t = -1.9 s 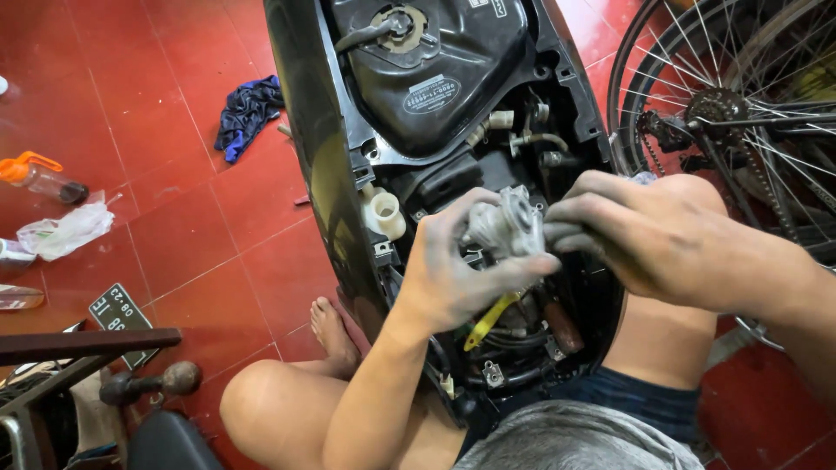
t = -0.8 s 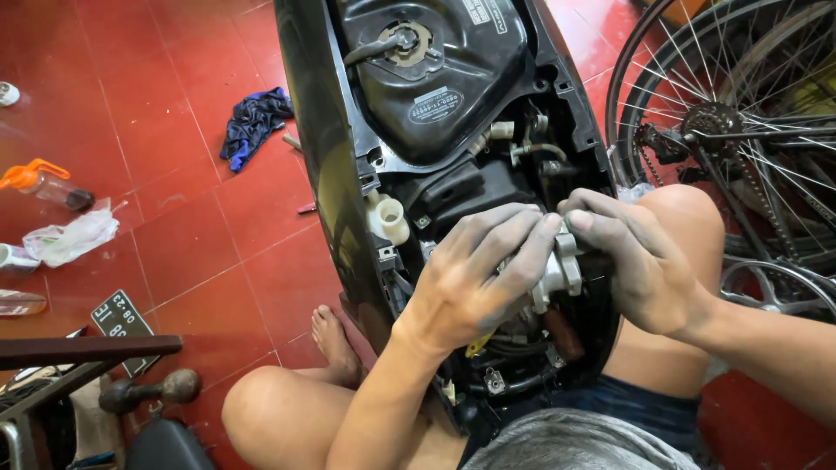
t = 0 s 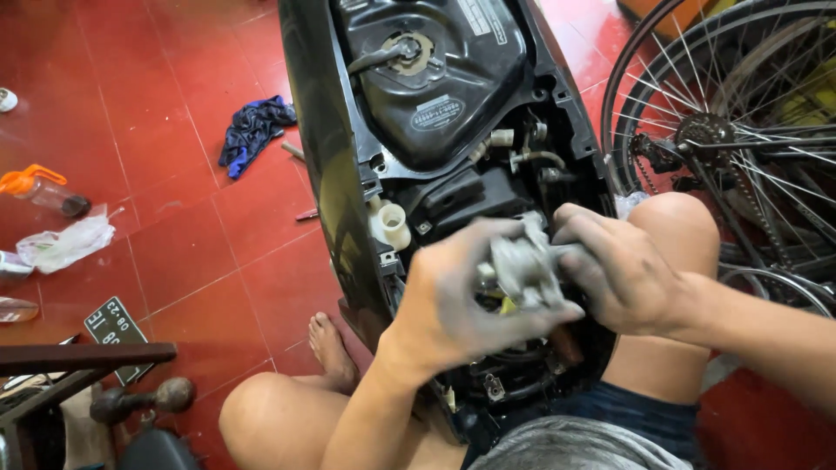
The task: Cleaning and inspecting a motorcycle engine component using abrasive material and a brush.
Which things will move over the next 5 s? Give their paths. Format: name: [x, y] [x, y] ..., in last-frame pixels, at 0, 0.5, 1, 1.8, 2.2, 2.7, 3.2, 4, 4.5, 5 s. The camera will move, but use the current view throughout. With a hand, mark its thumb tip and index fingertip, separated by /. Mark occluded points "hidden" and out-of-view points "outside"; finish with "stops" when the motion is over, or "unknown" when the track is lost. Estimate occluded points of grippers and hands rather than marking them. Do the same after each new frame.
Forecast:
silver metal engine component: [524, 265] [517, 265] [513, 257] [510, 266] [538, 255] [507, 270] [489, 215] [490, 208] [515, 274] [496, 276]
small gray piece of sandpaper: [563, 255] hidden hidden hidden hidden [591, 274] [613, 164] [573, 183] [568, 223] [554, 238]
left hand: [556, 313]/[527, 234] [548, 308]/[531, 267] [526, 286]/[526, 275] [531, 308]/[524, 274] [543, 273]/[535, 209] [537, 331]/[517, 251] [516, 232]/[480, 165] [509, 245]/[486, 164] [545, 313]/[515, 236] [526, 314]/[499, 236]
right hand: [567, 256]/[560, 256] [565, 281]/[564, 267] [555, 293]/[561, 276] [556, 297]/[558, 279] [565, 205]/[562, 227] [593, 263]/[578, 245] [648, 137]/[613, 166] [583, 180]/[584, 155] [593, 229]/[580, 203] [570, 252]/[559, 219]

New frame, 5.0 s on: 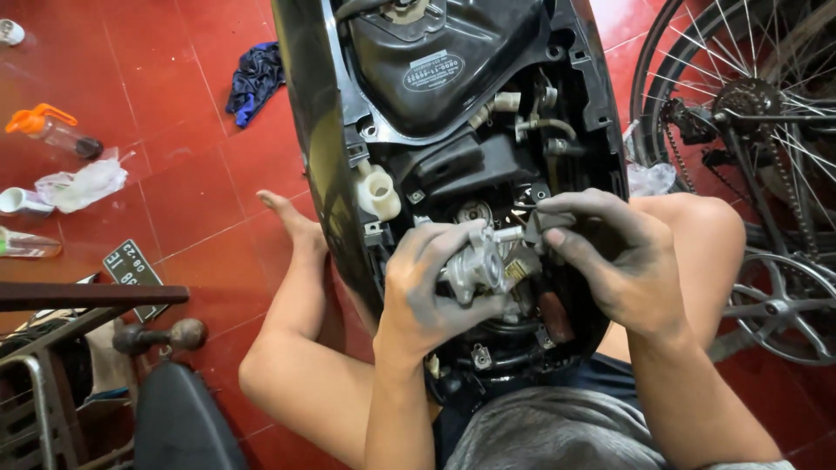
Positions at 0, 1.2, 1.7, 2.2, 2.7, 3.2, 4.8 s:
silver metal engine component: [475, 262] [476, 264] [477, 262] [478, 273] [480, 273] [492, 300] [470, 317]
small gray piece of sandpaper: [538, 228] [518, 238] [509, 242] [510, 258] hidden hidden hidden
left hand: [503, 300]/[479, 225] [519, 292]/[480, 233] [503, 298]/[475, 229] [508, 307]/[477, 241] [507, 306]/[483, 244] [524, 322]/[489, 262] [439, 317]/[483, 289]
right hand: [553, 243]/[545, 210] [517, 248]/[522, 227] [519, 252]/[512, 229] [518, 272]/[506, 254] [526, 275]/[516, 253] [517, 270]/[514, 262] [623, 224]/[592, 236]

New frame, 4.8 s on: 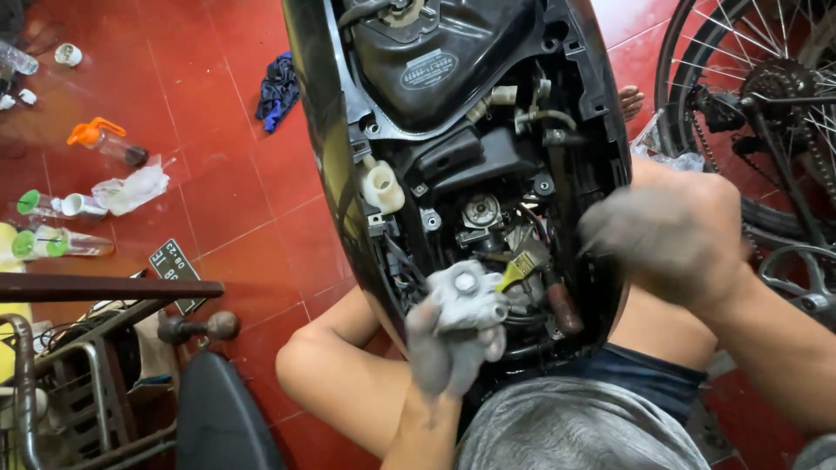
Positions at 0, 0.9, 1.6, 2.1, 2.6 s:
silver metal engine component: [465, 296] [476, 309] [477, 309] [488, 305] [495, 299]
small gray piece of sandpaper: hidden [574, 249] [512, 282] [507, 283] [507, 271]
left hand: [433, 296]/[479, 269] [513, 330]/[450, 262] [489, 333]/[485, 266] [499, 323]/[489, 274] [527, 315]/[474, 268]
right hand: [616, 201]/[584, 215] [596, 258]/[598, 240] [521, 315]/[528, 275] [522, 291]/[523, 278] [514, 287]/[516, 270]

